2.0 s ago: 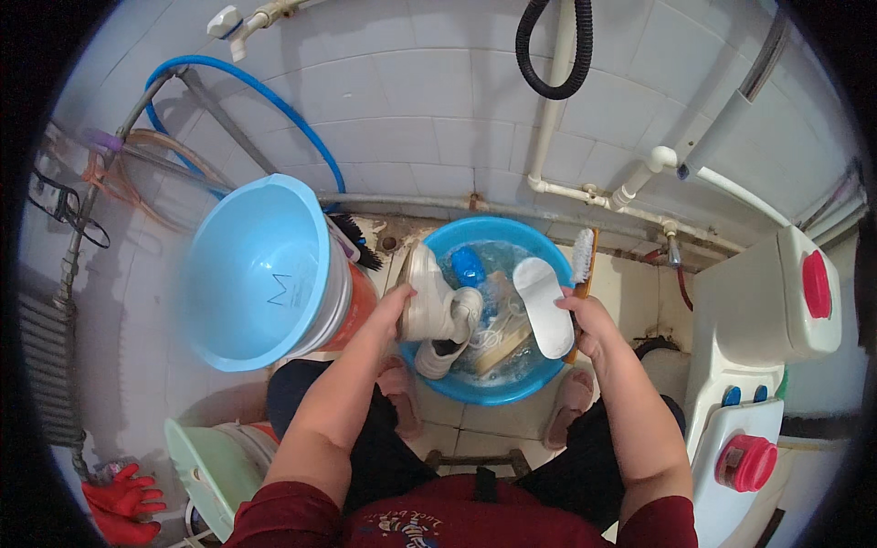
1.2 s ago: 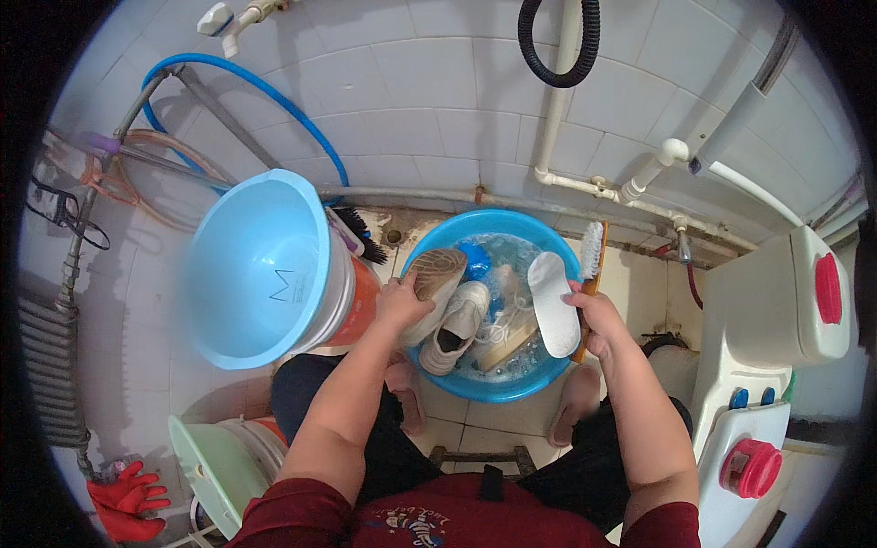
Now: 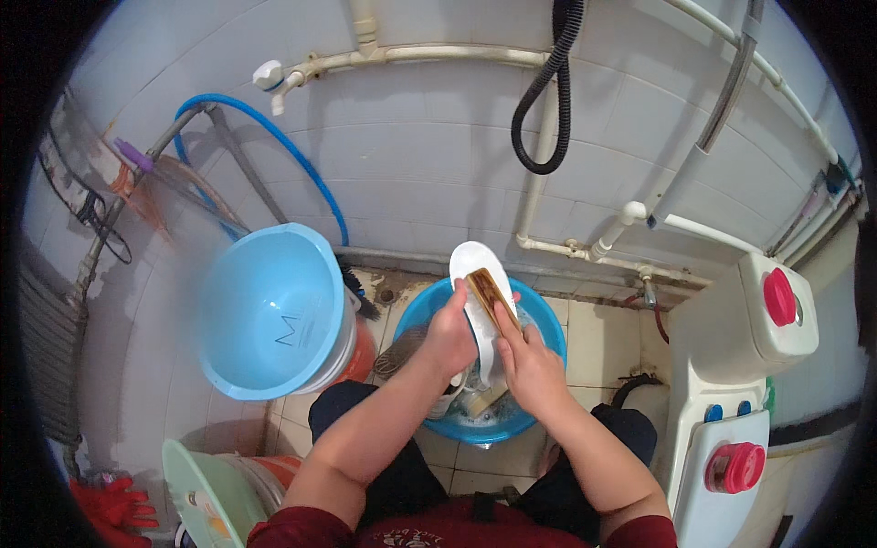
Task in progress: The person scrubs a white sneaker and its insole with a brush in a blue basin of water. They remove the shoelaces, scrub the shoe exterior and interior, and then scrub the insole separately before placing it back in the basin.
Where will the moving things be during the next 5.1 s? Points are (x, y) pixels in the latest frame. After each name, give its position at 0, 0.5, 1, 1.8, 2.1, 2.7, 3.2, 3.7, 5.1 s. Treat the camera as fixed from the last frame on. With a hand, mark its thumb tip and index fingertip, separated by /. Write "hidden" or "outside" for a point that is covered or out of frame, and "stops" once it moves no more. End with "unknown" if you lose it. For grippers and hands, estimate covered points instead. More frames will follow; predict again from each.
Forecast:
white insole: (480, 304) (493, 303) (517, 328) (483, 308) (481, 317) (509, 339) (545, 341) (627, 328) (488, 301)
wooden scrub brush: (497, 310) (503, 284) (532, 273) (503, 286) (666, 317) (757, 476) (751, 471) (759, 499) (506, 296)
left hand: (465, 281)/(501, 279) (473, 278)/(505, 275) (496, 290)/(522, 290) (458, 270)/(491, 268) (448, 273)/(481, 273) (489, 290)/(519, 294) (533, 294)/(559, 301) (613, 272)/(645, 280) (455, 254)/(489, 254)
right hand: (504, 343)/(505, 303) (507, 313)/(509, 277) (535, 295)/(540, 265) (506, 319)/(508, 283) (661, 350)/(678, 316) (759, 498)/(758, 488) (751, 476)/(746, 479) (766, 496)/(756, 491) (510, 334)/(505, 295)

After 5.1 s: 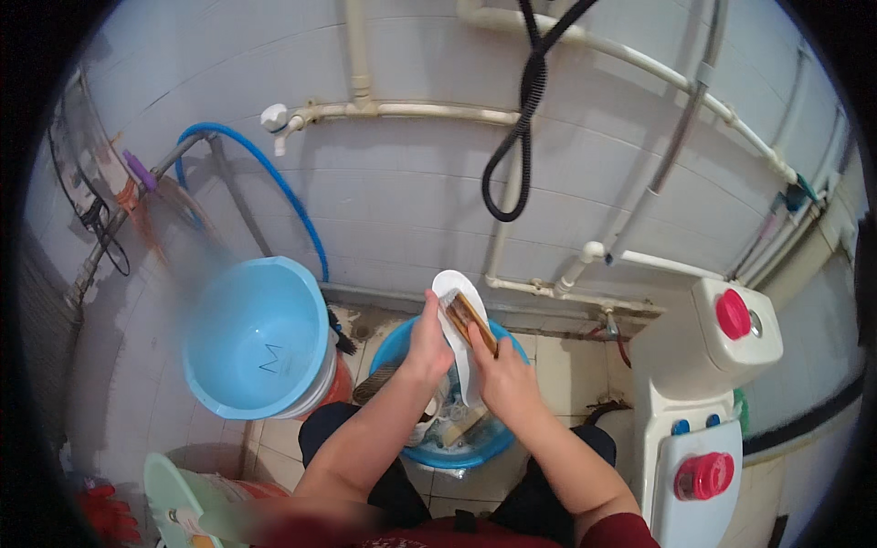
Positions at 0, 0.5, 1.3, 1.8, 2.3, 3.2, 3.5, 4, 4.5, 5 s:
white insole: (459, 333) (466, 330) (445, 319) (451, 318) (455, 322) (452, 311) (451, 311) (458, 323) (464, 319) (437, 296)
wooden scrub brush: (476, 327) (474, 347) (459, 343) (477, 335) (482, 320) (469, 328) (475, 327) (477, 333) (487, 365) (489, 350)
left hand: (429, 290)/(460, 291) (431, 292)/(461, 294) (414, 291)/(442, 293) (419, 286)/(444, 285) (431, 293)/(458, 292) (436, 297)/(466, 289) (434, 299)/(468, 291) (443, 305)/(471, 299) (438, 293)/(476, 305) (419, 280)/(453, 281)
right hand: (479, 361)/(475, 326) (486, 344)/(466, 341) (470, 374)/(462, 340) (482, 367)/(485, 329) (476, 351)/(488, 305) (475, 360)/(477, 325) (478, 357)/(482, 322) (480, 363)/(484, 329) (494, 359)/(479, 372) (500, 370)/(493, 348)

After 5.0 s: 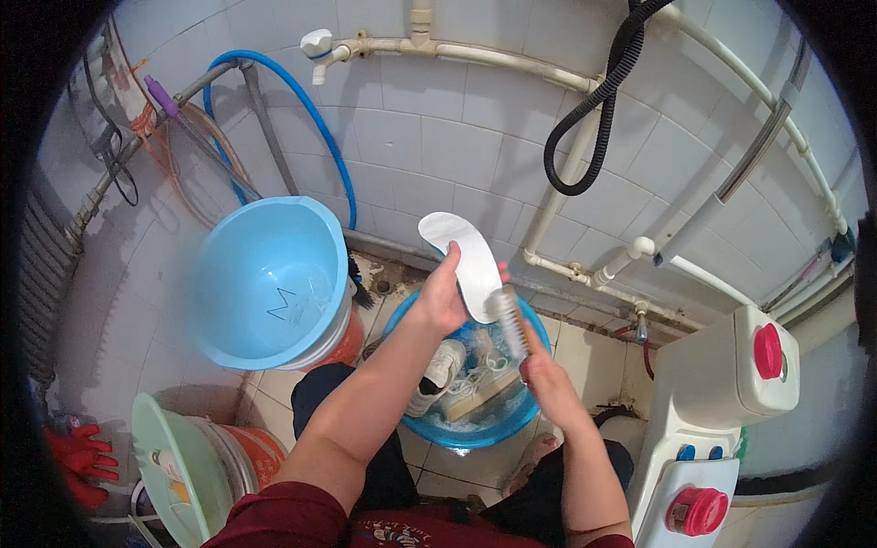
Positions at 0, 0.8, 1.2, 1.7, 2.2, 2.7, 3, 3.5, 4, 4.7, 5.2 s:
white insole: (470, 263) (479, 277) (495, 300) (498, 301) (487, 310) (481, 305) (488, 308) (487, 302) (500, 317) (503, 339) (501, 319)
wooden scrub brush: (518, 333) (497, 334) (493, 333) (502, 328) (507, 314) (495, 322) (519, 311) (522, 323) (536, 308) (526, 293) (500, 312)
left hand: (454, 242)/(490, 249) (446, 254)/(488, 255) (464, 273)/(504, 282) (481, 268)/(516, 272) (467, 269)/(507, 270) (464, 268)/(501, 269) (491, 273)/(514, 272) (511, 297)/(514, 279) (494, 277)/(517, 283) (497, 289)/(533, 292) (479, 280)/(520, 285)
right hand: (527, 358)/(522, 331) (499, 366)/(509, 329) (501, 363)/(510, 326) (503, 364)/(515, 320) (505, 348)/(519, 307) (501, 354)/(511, 317) (517, 345)/(526, 308) (520, 354)/(541, 317) (539, 335)/(552, 313) (517, 327)/(530, 289) (493, 352)/(502, 312)

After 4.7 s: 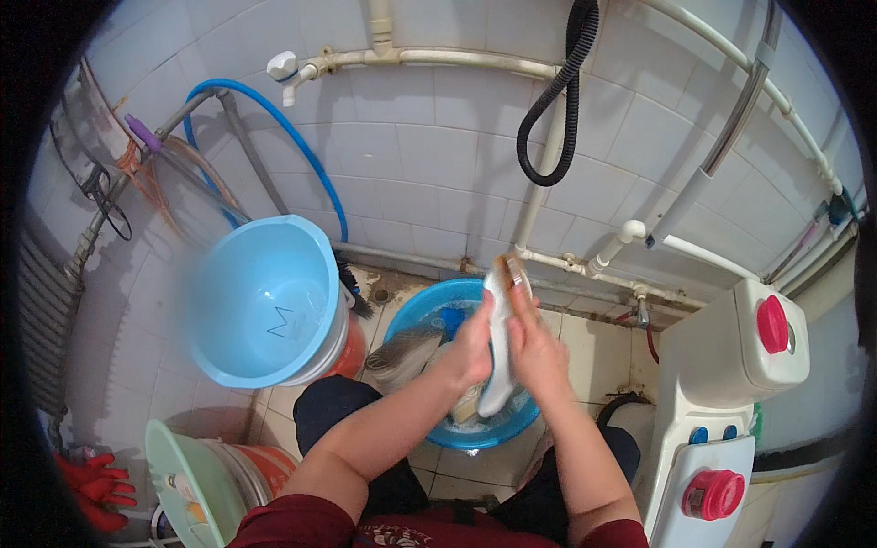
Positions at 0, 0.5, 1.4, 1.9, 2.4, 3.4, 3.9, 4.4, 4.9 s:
white insole: (499, 337) (495, 318) (481, 307) (476, 288) (440, 267) (487, 323) (481, 307) (509, 355) (503, 339)
wooden scrub brush: (518, 289) (493, 311) (508, 313) (495, 311) (475, 337) (497, 309) (486, 323) (520, 294) (523, 293)
left hand: (488, 288)/(525, 287) (470, 280)/(511, 282) (454, 261)/(498, 259) (465, 273)/(494, 262) (427, 262)/(462, 250) (469, 292)/(499, 281) (452, 268)/(496, 261) (492, 303)/(527, 300) (479, 290)/(522, 289)
right hand: (511, 324)/(521, 285) (490, 351)/(496, 310) (505, 348)/(522, 298) (495, 348)/(505, 308) (487, 368)/(490, 331) (498, 341)/(507, 306) (492, 357)/(497, 318) (519, 324)/(529, 290) (529, 322)/(537, 289)

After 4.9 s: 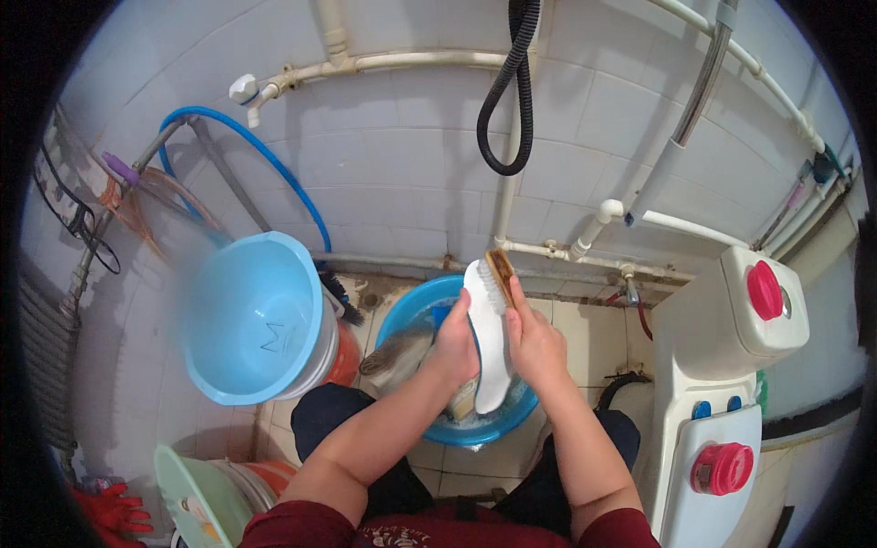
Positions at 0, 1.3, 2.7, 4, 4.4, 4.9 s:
white insole: (488, 333) (488, 334) (474, 313) (426, 268) (425, 261) (452, 277)
wooden scrub brush: (503, 285) (488, 301) (498, 298) (460, 330) (452, 337) (485, 308)
left hand: (459, 286)/(502, 282) (459, 286)/(503, 288) (447, 265)/(484, 264) (399, 259)/(433, 241) (402, 260)/(432, 241) (445, 279)/(482, 268)
right hand: (511, 314)/(517, 280) (492, 336)/(497, 297) (492, 333)/(507, 285) (471, 361)/(474, 321) (470, 367)/(471, 327) (490, 337)/(497, 302)

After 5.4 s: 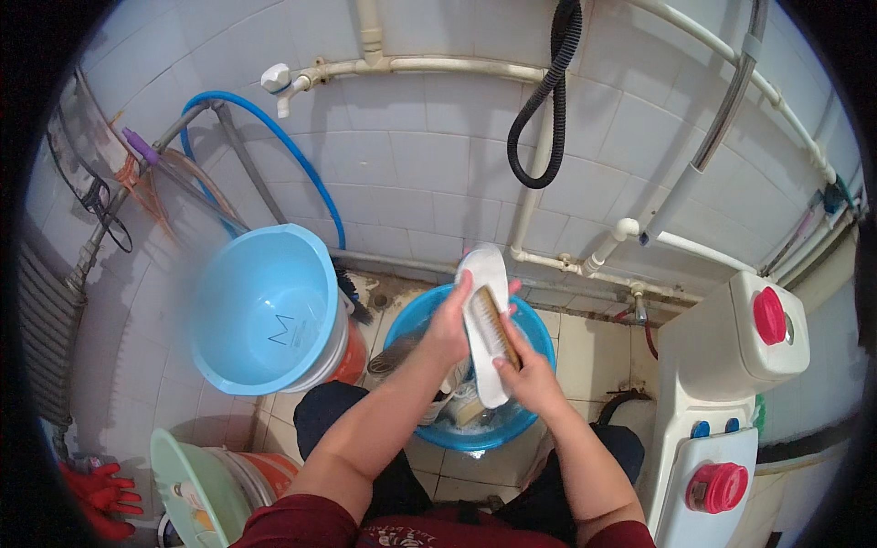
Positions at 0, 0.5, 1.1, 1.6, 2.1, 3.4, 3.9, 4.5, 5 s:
white insole: (484, 322) (487, 341) (501, 345) (497, 359) (475, 321) (484, 321) (494, 309) (502, 349) (488, 329)
wooden scrub brush: (496, 329) (495, 313) (512, 297) (506, 296) (504, 319) (499, 314) (519, 310) (518, 295) (487, 321)
left hand: (464, 273)/(499, 268) (461, 283)/(504, 279) (478, 293)/(522, 289) (477, 292)/(515, 289) (445, 263)/(488, 253) (467, 294)/(500, 289) (484, 293)/(519, 295) (474, 298)/(514, 295) (465, 293)/(504, 293)
right hand: (496, 360)/(504, 314) (496, 346)/(501, 310) (510, 328)/(518, 292) (506, 328)/(514, 291) (498, 353)/(513, 305) (499, 346)/(507, 310) (509, 340)/(525, 298) (515, 323)/(528, 288) (489, 354)/(493, 316)

